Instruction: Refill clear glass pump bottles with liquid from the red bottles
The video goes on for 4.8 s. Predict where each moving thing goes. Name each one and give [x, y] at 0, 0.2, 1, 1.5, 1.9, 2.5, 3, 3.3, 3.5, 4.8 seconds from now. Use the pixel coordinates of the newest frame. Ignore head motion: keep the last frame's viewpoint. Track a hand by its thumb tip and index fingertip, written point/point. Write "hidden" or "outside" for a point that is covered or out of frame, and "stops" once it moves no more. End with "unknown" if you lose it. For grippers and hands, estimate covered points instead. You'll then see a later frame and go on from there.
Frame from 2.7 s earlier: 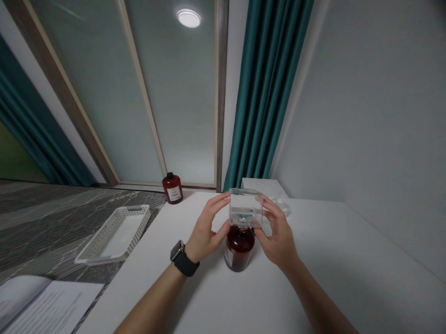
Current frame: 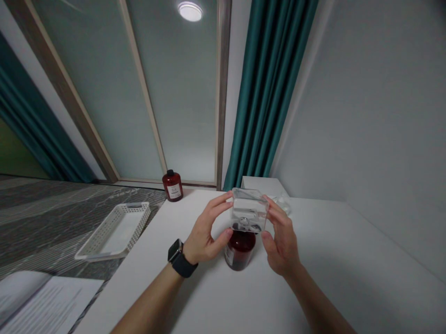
clear square glass bottle: [249, 212] [249, 211] [248, 211] [245, 207] [242, 209] [234, 212] [220, 212] [224, 217] [224, 217] [222, 201]
small black bottle cap: hidden hidden [256, 230] [256, 230] [256, 230] [256, 230] [256, 230] [256, 230] [256, 230] [261, 209]
right hand: [264, 231]/[265, 210] [264, 231]/[265, 210] [263, 225]/[263, 206] [258, 218]/[257, 200] [253, 212]/[253, 199] [249, 210]/[241, 205] [266, 212]/[259, 206] [259, 224]/[251, 221] [256, 230]/[250, 221] [265, 210]/[265, 210]

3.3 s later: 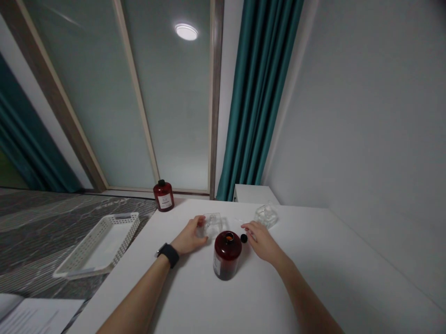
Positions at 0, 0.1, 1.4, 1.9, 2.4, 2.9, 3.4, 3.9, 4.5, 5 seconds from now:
clear square glass bottle: [214, 226] [214, 226] [211, 211] [209, 213] [211, 220] stops
red bottle with white label: [227, 256] [227, 256] [227, 256] [227, 256] [227, 256] [227, 256] [228, 254] [229, 250] [230, 249] [231, 247]
small black bottle cap: [244, 238] [244, 238] [246, 217] [234, 231] [229, 236] [229, 234] [229, 235] [231, 232] stops
left hand: [207, 238]/[206, 220] [207, 238]/[206, 217] [208, 221]/[196, 196] [208, 221]/[201, 202] [206, 227]/[199, 213] [202, 217]/[203, 210] [228, 266]/[228, 238] [232, 261]/[231, 233] [232, 260]/[230, 235] [234, 256]/[228, 236]
right hand: [247, 232]/[240, 229] [244, 239]/[239, 230] [250, 219]/[250, 218] [238, 233]/[235, 231] [230, 241]/[226, 238] [232, 238]/[229, 235] [241, 238]/[233, 236] [244, 230]/[237, 230] [236, 234]/[232, 228] [237, 233]/[233, 223]

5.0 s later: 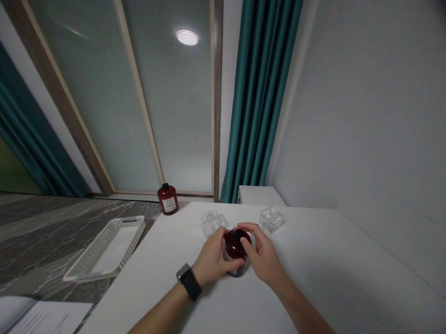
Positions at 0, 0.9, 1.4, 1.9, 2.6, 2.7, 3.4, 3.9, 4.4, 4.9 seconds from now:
clear square glass bottle: [214, 224] [214, 224] [214, 224] [214, 224] [205, 228] [205, 229] [207, 231] [228, 245] [234, 248] [234, 248]
red bottle with white label: [237, 251] [239, 251] [239, 250] [238, 248] [229, 219] [227, 216] stops
small black bottle cap: [239, 235] [241, 235] [241, 233] [240, 231] [229, 204] [228, 201] stops
left hand: [239, 261]/[234, 240] [242, 257]/[237, 235] [242, 255]/[235, 234] [212, 231]/[207, 211] [204, 236]/[205, 220] [204, 237]/[205, 221] [207, 238]/[207, 222] [222, 254]/[224, 234] [226, 259]/[229, 237] [228, 259]/[230, 237]
right hand: [242, 237]/[238, 227] [246, 238]/[242, 235] [247, 235]/[241, 233] [240, 253]/[239, 224] [228, 218]/[229, 200] [227, 215]/[227, 197] [258, 217]/[252, 209] [260, 234]/[255, 227] [258, 234]/[257, 230] [269, 221]/[264, 219]

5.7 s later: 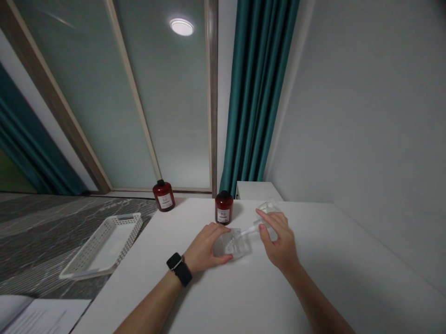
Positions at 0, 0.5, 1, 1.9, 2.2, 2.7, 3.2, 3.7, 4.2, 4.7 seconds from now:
clear pump head with tube: [256, 226] [239, 237] [235, 237] stops
right hand: [261, 224]/[254, 211] [237, 240]/[233, 222] [242, 242]/[237, 219] [240, 246]/[237, 216] [241, 246]/[239, 215] [242, 247]/[237, 217] [241, 245]/[238, 216] [241, 247]/[237, 218] [238, 244]/[238, 217] [237, 245]/[236, 217]

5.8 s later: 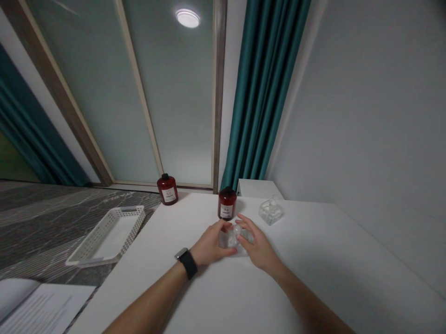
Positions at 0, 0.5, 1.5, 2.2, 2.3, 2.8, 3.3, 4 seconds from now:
clear square glass bottle: [235, 241] [234, 240] [223, 239] [188, 222] [189, 223] [192, 226] stops
red bottle with white label: [227, 204] [227, 204] [227, 204] [227, 204] [227, 204] [226, 205] [206, 197] [189, 192]
small black bottle cap: [229, 190] [229, 190] [229, 190] [229, 190] [229, 190] [228, 192] [206, 184] [189, 179]
clear pump head with tube: [237, 230] [236, 230] [224, 230] [191, 212] [192, 213] stops
left hand: [234, 252]/[232, 229] [232, 251]/[233, 226] [189, 223]/[194, 219] [176, 230]/[186, 210] [180, 232]/[188, 210] stops
right hand: [237, 235]/[236, 216] [238, 237]/[234, 219] [230, 246]/[226, 229] [195, 229]/[194, 213] [195, 230]/[194, 213] [228, 213]/[240, 195] [204, 206]/[209, 191] [205, 198]/[200, 196]

